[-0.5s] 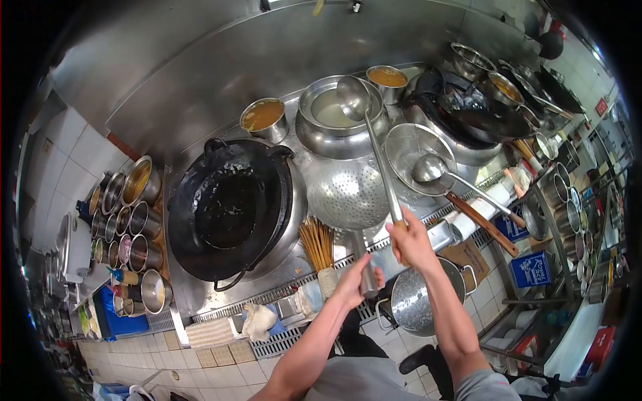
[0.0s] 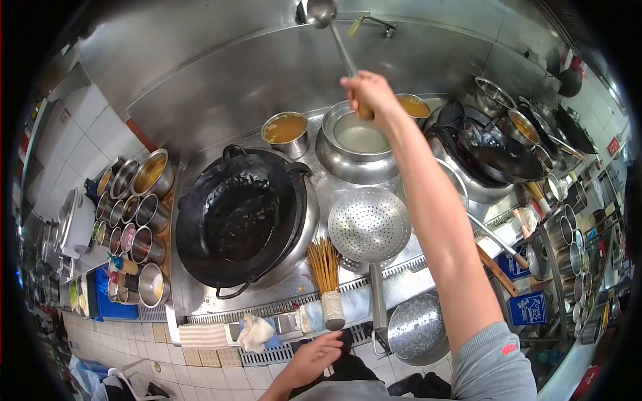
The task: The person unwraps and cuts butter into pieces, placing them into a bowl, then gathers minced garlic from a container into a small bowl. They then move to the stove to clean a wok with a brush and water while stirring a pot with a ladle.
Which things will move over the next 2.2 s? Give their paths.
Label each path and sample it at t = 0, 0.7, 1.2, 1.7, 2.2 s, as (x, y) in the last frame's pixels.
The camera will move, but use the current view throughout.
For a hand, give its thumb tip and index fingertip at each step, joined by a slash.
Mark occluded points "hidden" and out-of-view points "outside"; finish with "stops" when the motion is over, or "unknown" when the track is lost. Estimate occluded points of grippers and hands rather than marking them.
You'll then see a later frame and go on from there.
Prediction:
long-handled steel ladle: (339, 47) (365, 152) (339, 176) (332, 241) (333, 286)
crumpled white cloth: (255, 333) (255, 333) (256, 330) (260, 328) (225, 354)
left hand: (337, 356)/(339, 337) (249, 371)/(241, 359) (249, 343)/(234, 320) (255, 344)/(245, 321) (213, 353)/(220, 347)
right hand: (342, 80)/(346, 80) (366, 179)/(370, 183) (370, 232)/(355, 228) (337, 349)/(353, 319) (307, 364)/(310, 358)

